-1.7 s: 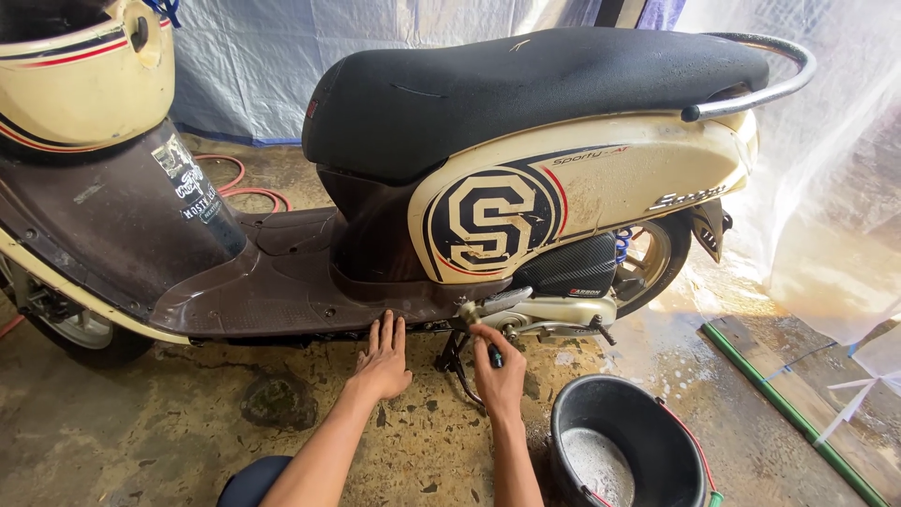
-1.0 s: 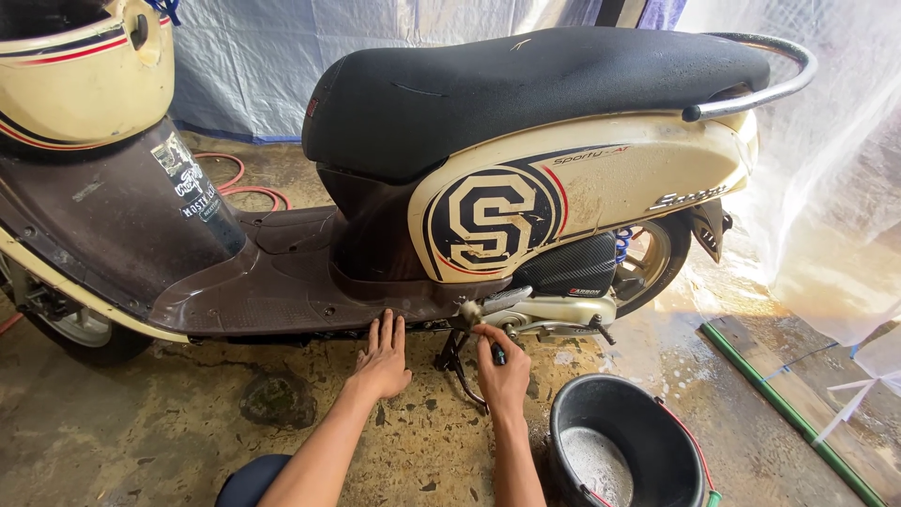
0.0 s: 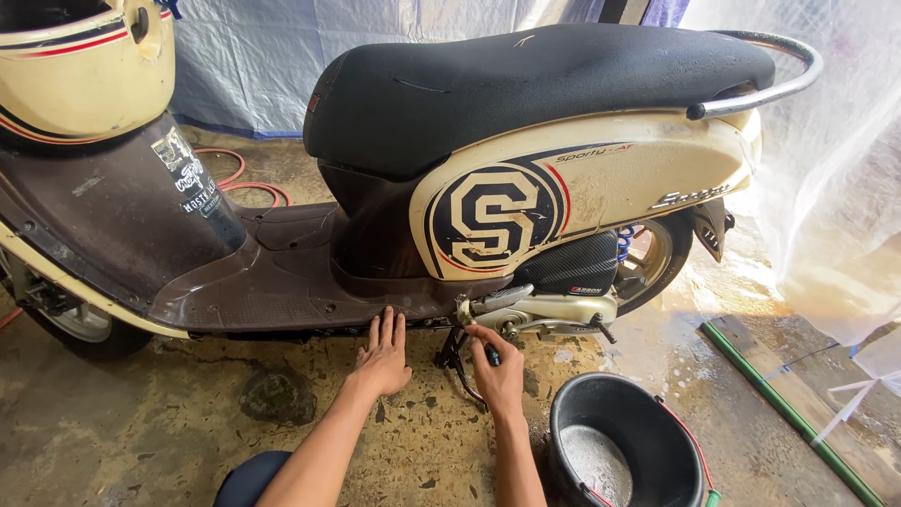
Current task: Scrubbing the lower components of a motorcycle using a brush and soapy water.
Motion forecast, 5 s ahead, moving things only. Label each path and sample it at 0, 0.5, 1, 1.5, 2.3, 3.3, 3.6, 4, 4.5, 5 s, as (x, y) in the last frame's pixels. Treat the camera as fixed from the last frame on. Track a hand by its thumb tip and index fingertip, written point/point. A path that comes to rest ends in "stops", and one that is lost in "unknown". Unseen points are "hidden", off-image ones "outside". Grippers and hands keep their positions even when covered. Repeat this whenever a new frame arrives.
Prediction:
small paintbrush with dark handle: (476, 330) (479, 327) (483, 326) (484, 326) (488, 324) (480, 329) (485, 328) (484, 325) (488, 324) (494, 327)
right hand: (477, 343)/(465, 331) (480, 336)/(469, 326) (482, 337)/(471, 325) (480, 337)/(469, 323) (486, 335)/(476, 322) (479, 340)/(469, 331) (482, 338)/(472, 328) (483, 335)/(472, 325) (485, 334)/(477, 324) (496, 333)/(489, 324)

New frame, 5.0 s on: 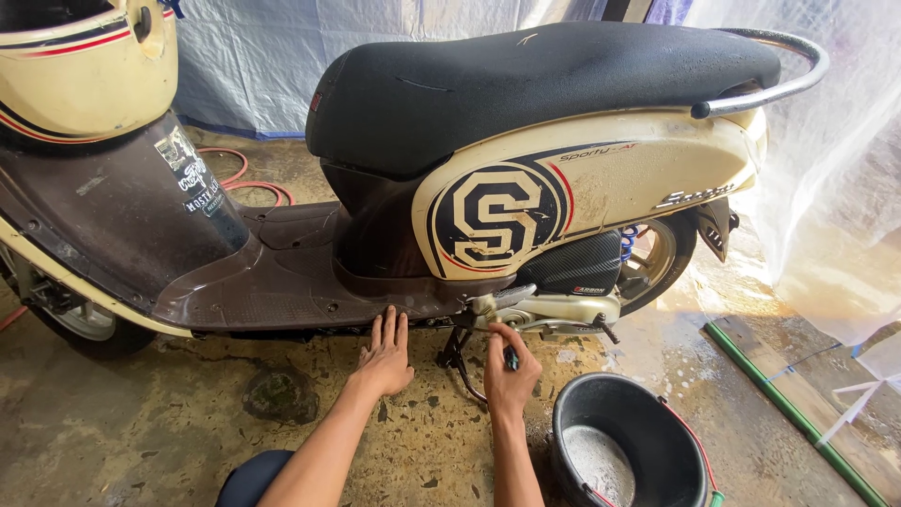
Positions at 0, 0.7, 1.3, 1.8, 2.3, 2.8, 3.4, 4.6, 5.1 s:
small paintbrush with dark handle: (496, 328) (480, 331) (484, 327) (515, 328) (526, 318) (520, 351) (519, 327) (511, 296) (484, 321)
left hand: (408, 369)/(402, 319) (408, 371)/(401, 320) (408, 368)/(400, 317) (437, 330)/(450, 295) (432, 315)/(449, 293) (444, 323)/(462, 309) (436, 330)/(451, 313) (426, 335)/(437, 313) (413, 344)/(417, 307)
right hand: (497, 335)/(490, 325) (478, 342)/(470, 330) (480, 339)/(473, 326) (518, 337)/(508, 327) (523, 322)/(517, 317) (516, 347)/(512, 344) (518, 325)/(515, 325) (507, 302)/(501, 290) (483, 327)/(478, 315)

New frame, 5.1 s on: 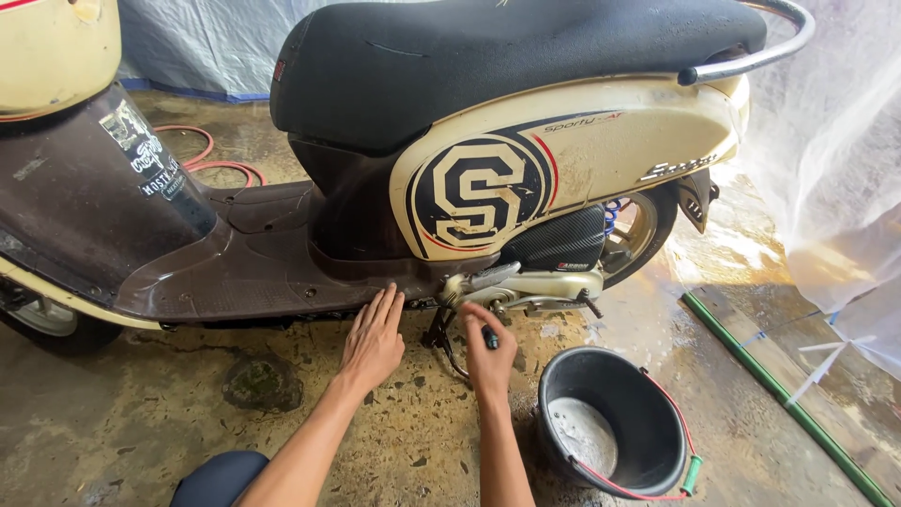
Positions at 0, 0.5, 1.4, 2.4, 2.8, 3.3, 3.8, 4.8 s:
left hand: (396, 334)/(399, 295) (401, 347)/(399, 298) stops

